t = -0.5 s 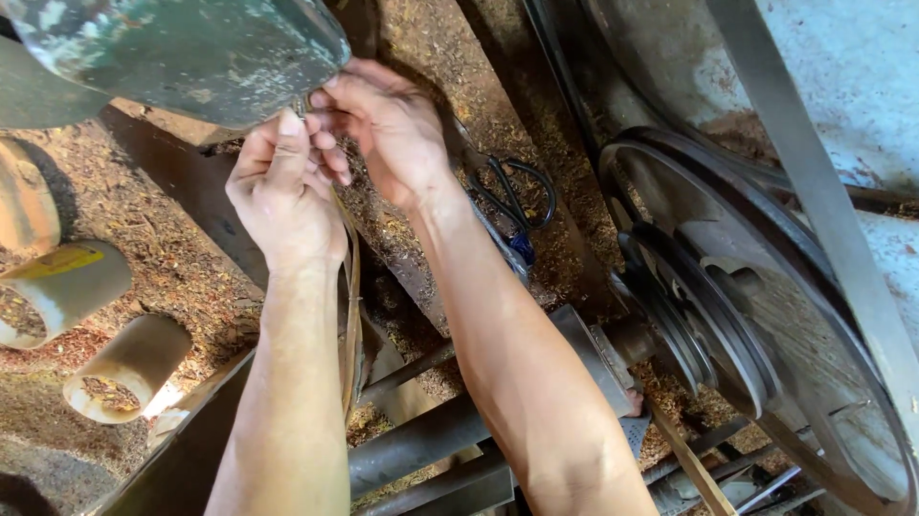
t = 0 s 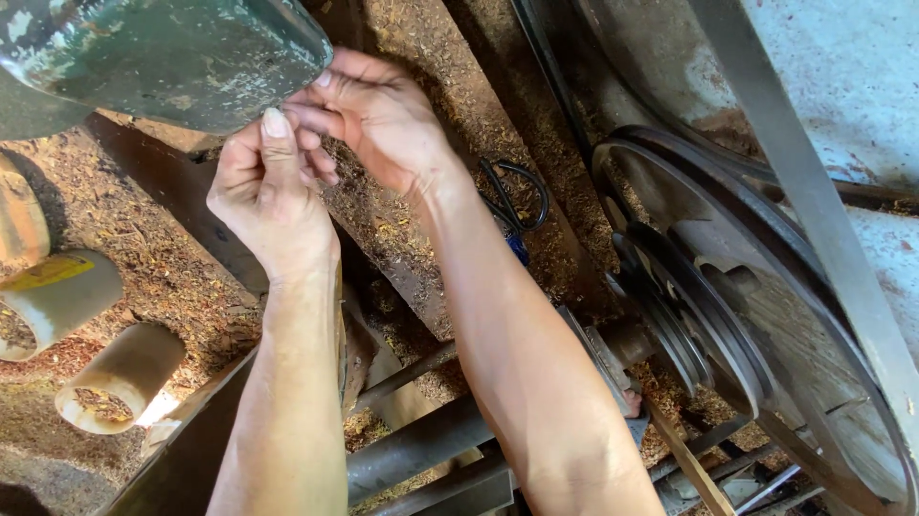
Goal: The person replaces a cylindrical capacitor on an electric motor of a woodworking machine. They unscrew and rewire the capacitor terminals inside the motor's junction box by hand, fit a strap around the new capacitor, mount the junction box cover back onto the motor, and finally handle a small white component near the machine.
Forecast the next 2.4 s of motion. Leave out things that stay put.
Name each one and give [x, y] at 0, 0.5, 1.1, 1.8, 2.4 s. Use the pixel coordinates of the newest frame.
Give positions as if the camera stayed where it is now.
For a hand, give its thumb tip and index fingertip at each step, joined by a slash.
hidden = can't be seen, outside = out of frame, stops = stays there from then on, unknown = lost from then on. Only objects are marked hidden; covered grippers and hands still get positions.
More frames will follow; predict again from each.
left hand: [275, 120]/[296, 124] [268, 116]/[294, 117] [270, 125]/[283, 115] [261, 127]/[274, 126] [266, 126]/[271, 113]
right hand: [322, 75]/[302, 63] [308, 70]/[299, 37] [307, 80]/[299, 54] [312, 84]/[312, 53] [314, 86]/[304, 82]

